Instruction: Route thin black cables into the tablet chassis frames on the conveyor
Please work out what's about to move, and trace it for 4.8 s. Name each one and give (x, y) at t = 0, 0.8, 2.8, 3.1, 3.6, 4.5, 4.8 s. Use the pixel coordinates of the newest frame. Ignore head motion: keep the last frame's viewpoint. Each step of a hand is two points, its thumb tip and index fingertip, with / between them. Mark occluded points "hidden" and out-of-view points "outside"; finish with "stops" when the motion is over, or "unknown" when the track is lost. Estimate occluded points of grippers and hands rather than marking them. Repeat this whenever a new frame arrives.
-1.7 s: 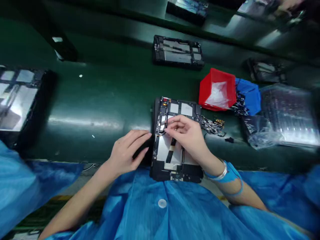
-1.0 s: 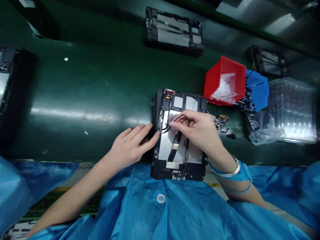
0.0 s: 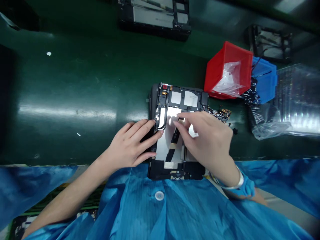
black tablet chassis with silver panels: (179, 132) (189, 142) outside stops
black tablet chassis with silver panels: (154, 15) (154, 15) outside (152, 119) (181, 144) stops
thin black cable: hidden hidden (248, 93) (272, 88) (265, 91) (256, 91) (251, 83)
left hand: (156, 153)/(161, 132) (159, 170)/(155, 144) (114, 14)/outside (145, 151)/(139, 137) outside/(203, 219) (259, 93)/(246, 100) (245, 91)/(242, 99)
right hand: (176, 121)/(173, 119) (201, 139)/(200, 125) (257, 94)/(249, 96) (276, 89)/(268, 89) (268, 91)/(266, 89) (269, 91)/(254, 91) (261, 84)/(254, 80)

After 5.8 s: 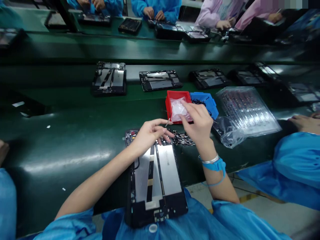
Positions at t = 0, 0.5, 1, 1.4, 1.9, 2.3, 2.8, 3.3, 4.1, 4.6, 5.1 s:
black tablet chassis with silver panels: (160, 79) (158, 79) (155, 78) (155, 78) (148, 106) (131, 169) (149, 196) (144, 188) (146, 192) stops
thin black cable: (173, 121) (182, 118) (183, 120) (189, 113) (190, 114) (192, 124) (137, 175) (131, 182) (130, 180) (133, 179) (132, 177)
left hand: (168, 128)/(173, 124) (142, 89)/(138, 83) (137, 79)/(133, 79) (138, 74)/(135, 77) unknown
right hand: (182, 111)/(178, 102) (186, 113)/(182, 115) (187, 114)/(182, 117) (191, 113)/(191, 113) (194, 114)/(194, 113) (191, 126)/(194, 123) (137, 181)/(135, 170) (136, 183)/(129, 173) (134, 176)/(131, 174) (140, 171)/(138, 172) (141, 169)/(140, 172)

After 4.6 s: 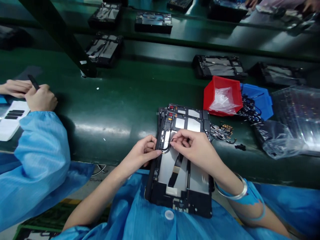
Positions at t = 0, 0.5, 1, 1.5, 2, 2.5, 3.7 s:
black tablet chassis with silver panels: (182, 160) (181, 159) (181, 160) (179, 164) (179, 167) (173, 132) (137, 30)
black tablet chassis with silver panels: (220, 68) (220, 68) (220, 68) (220, 68) (220, 68) (220, 68) (192, 51)
thin black cable: (169, 146) (169, 145) (169, 144) (167, 145) (169, 144) (152, 106) hidden
left hand: (166, 151)/(158, 148) (169, 153)/(163, 147) (168, 153)/(164, 146) (169, 154)/(165, 145) (167, 160)/(159, 152) (141, 144)/(138, 135) (171, 54)/(166, 56)
right hand: (173, 143)/(172, 144) (174, 143)/(173, 144) (176, 143)/(176, 138) (174, 158)/(170, 146) (181, 143)/(177, 131) (233, 146)/(240, 131) (227, 131)/(220, 129)

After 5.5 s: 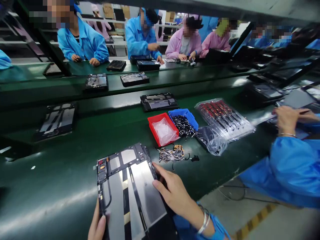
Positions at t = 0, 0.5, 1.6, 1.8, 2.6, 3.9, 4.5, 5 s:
black tablet chassis with silver panels: (133, 197) hidden (136, 211) (136, 211) (136, 211) (130, 199) (132, 196) (133, 194)
thin black cable: hidden (195, 132) (157, 147) (161, 148) (149, 151) (105, 201) (110, 197) (112, 193)
right hand: (157, 176)/(153, 164) (199, 130)/(196, 132) (162, 148)/(155, 148) (164, 147)/(158, 150) (150, 152)/(148, 155) (98, 194)/(107, 185) (110, 184)/(111, 185) (110, 182)/(114, 182)

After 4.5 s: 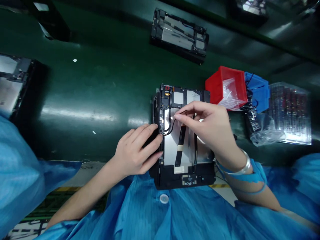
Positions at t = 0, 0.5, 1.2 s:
left hand: (160, 151)/(163, 138) (168, 161)/(168, 135) (168, 160)/(170, 139)
right hand: (174, 115)/(176, 117) (171, 114)/(172, 116) (182, 122)/(173, 116)

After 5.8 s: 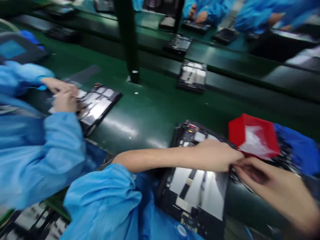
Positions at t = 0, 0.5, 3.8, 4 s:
left hand: (228, 162)/(230, 165) (238, 140)/(234, 142) (213, 128)/(226, 117) (171, 143)/(179, 135)

